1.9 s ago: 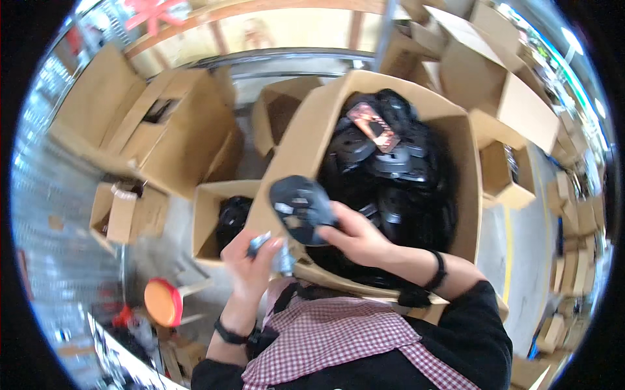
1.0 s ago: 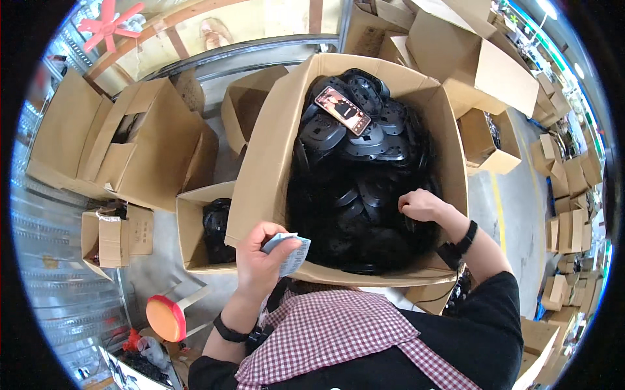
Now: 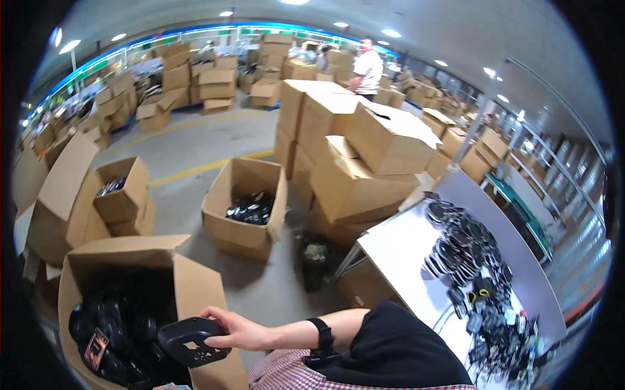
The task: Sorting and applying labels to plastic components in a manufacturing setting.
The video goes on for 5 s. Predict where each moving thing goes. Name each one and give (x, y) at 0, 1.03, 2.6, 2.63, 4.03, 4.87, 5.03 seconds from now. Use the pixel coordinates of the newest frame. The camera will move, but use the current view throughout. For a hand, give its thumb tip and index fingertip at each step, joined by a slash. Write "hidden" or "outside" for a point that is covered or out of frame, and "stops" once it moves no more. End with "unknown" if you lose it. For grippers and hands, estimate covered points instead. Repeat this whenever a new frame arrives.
blue-backed label strip: hidden hidden (324, 328) (322, 330) outside outside outside
black plastic cover: (194, 341) (294, 342) (328, 294) (326, 295) hidden hidden hidden
left hand: (169, 385)/(169, 385) (248, 365)/(245, 366) (313, 307)/(309, 315) (313, 309)/(310, 320) unknown
right hand: (207, 345)/(196, 326) (303, 346)/(300, 327) (349, 296)/(344, 285) (349, 297)/(344, 286) outside (164, 324)/(155, 342) (157, 332)/(154, 343)

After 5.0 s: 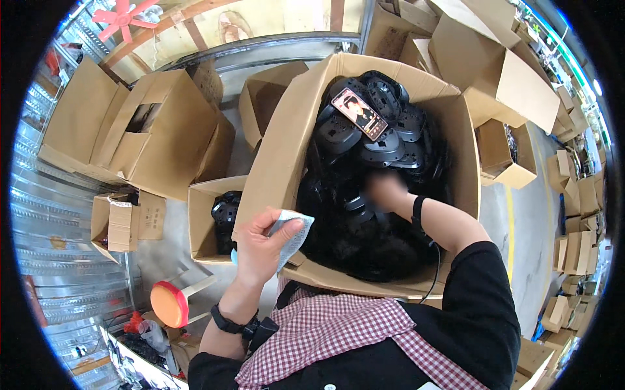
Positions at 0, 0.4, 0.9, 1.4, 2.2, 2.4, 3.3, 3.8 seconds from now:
blue-backed label strip: (292, 235) (300, 239) (299, 240) (306, 247) (264, 265) (244, 295) (264, 261) (283, 259)
black plastic cover: hidden (365, 197) (332, 219) (330, 223) (317, 239) (240, 217) hidden hidden
black plastic cover: (338, 135) (338, 135) (338, 135) (338, 135) (338, 135) (338, 135) (344, 151) (314, 211)
left hand: (300, 224)/(297, 217) (312, 235)/(310, 230) (314, 236)/(312, 230) (318, 235)/(319, 232) (266, 251)/(260, 257) (226, 292)/(228, 293) (259, 250)/(257, 244) (283, 238)/(285, 234)
right hand: (379, 198)/(366, 187) (387, 190)/(369, 168) (363, 237)/(340, 223) (354, 226)/(337, 217) (316, 228)/(309, 222) (247, 226)/(249, 205) (356, 156)/(355, 155) (355, 235)/(344, 211)

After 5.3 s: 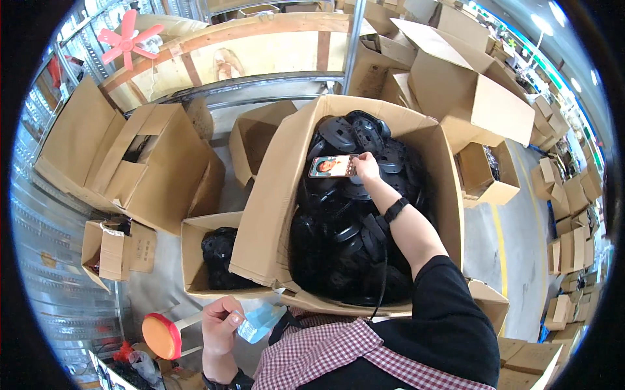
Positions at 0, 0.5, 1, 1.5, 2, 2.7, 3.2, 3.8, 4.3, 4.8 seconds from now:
blue-backed label strip: (258, 323) (274, 313) (280, 314) (277, 314) (274, 314) (275, 311) (275, 307) (289, 277) (273, 284) (277, 285)
smartphone: (333, 166) (364, 146) (347, 146) (321, 169) (325, 166) (354, 145) (352, 153) stops
left hand: (238, 316)/(238, 319) (263, 302)/(259, 306) (269, 302)/(264, 306) (266, 302)/(260, 307) (258, 300)/(253, 308) (263, 297)/(258, 304) (266, 290)/(261, 298) (293, 266)/(285, 268) (276, 275)/(266, 274) (279, 279)/(271, 276)
right hand: (354, 159)/(358, 160) (371, 165)/(375, 163) (362, 162)/(365, 161) (322, 179)/(331, 153) (318, 180)/(324, 158) (342, 143)/(372, 143) (342, 150)/(378, 137) (306, 273)/(306, 265) (344, 197)/(349, 187) (362, 192)/(366, 183)

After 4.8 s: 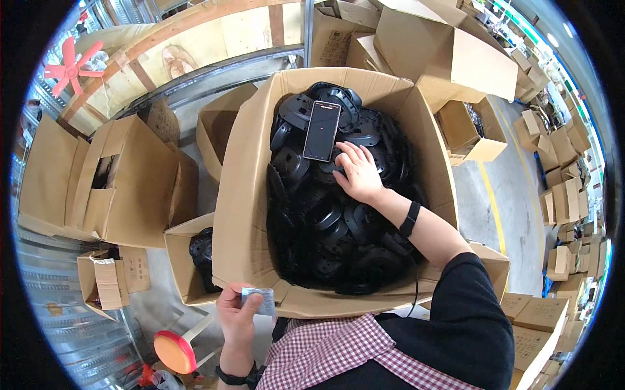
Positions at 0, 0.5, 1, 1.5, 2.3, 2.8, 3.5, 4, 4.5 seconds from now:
blue-backed label strip: (259, 300) (268, 299) (263, 298) (278, 303) (272, 297) (263, 303) (223, 320) (256, 310) (278, 303)
black plastic cover: hidden hidden hidden (310, 274) (307, 278) (292, 285) (201, 274) hidden hidden
left hand: (259, 295)/(251, 291) (273, 294)/(270, 287) (265, 286)/(262, 282) (281, 295)/(281, 290) (279, 285)/(270, 284) (266, 287)/(259, 297) (205, 320)/(200, 325) (250, 300)/(249, 292) (280, 287)/(278, 286)
right hand: (337, 173)/(340, 163) (337, 218)/(337, 211) (331, 214)/(330, 212) (345, 272)/(329, 265) (330, 280)/(325, 248) (315, 285)/(308, 254) (245, 278)/(230, 241) (363, 216)/(358, 213) (323, 244)/(319, 250)

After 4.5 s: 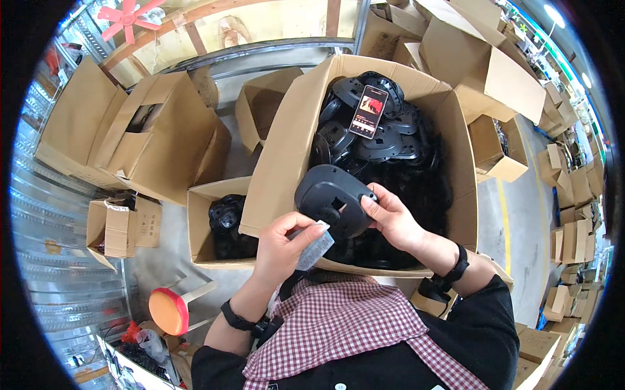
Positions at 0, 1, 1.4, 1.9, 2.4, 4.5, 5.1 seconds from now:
blue-backed label strip: (312, 247) (275, 255) (286, 246) (284, 250) (303, 247) (295, 250) (308, 236)
left hand: (319, 229)/(316, 231) (253, 240)/(258, 242) (291, 240)/(288, 228) (288, 239)/(289, 235) (308, 232)/(307, 234) (294, 244)/(294, 238) (314, 218)/(311, 221)
right hand: (366, 196)/(360, 202) (367, 211)/(362, 194) (383, 224)/(368, 192) (378, 214)/(373, 195) (359, 210)/(353, 207) (359, 205)/(367, 202) (367, 224)/(362, 206)

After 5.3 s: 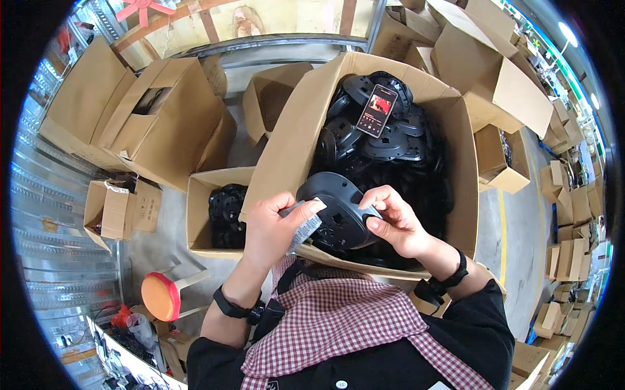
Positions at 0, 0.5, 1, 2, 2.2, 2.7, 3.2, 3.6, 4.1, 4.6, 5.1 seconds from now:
blue-backed label strip: (303, 226) (275, 234) (284, 226) (286, 228) (293, 230) (300, 220) (302, 223) (298, 221) (254, 241) (283, 238) (293, 223)
black plastic cover: (335, 210) (237, 172) hidden hidden hidden hidden hidden hidden hidden hidden hidden
black plastic cover: hidden hidden hidden (363, 212) (358, 179) (330, 194) (341, 200) (341, 202) (243, 166) hidden hidden
black plastic cover: hidden hidden hidden (387, 201) (388, 180) (378, 192) (376, 178) (379, 183) (279, 150) (286, 174) (316, 185)
left hand: (312, 206)/(297, 217) (265, 221)/(268, 227) (289, 222)/(282, 218) (292, 217)/(294, 213) (302, 220)/(302, 217) (305, 208)/(304, 201) (309, 212)/(306, 209) (308, 203)/(307, 198) (242, 226)/(249, 227) (274, 220)/(275, 221) (286, 198)/(278, 210)
right hand: (369, 222)/(364, 207) (280, 185)/(269, 161) (361, 221)/(359, 212) (396, 215)/(391, 198) (390, 195)/(387, 176) (377, 218)/(375, 190) (367, 225)/(374, 186) (367, 231)/(380, 192) (280, 184)/(283, 149) (307, 200)/(302, 163) (347, 216)/(334, 186)

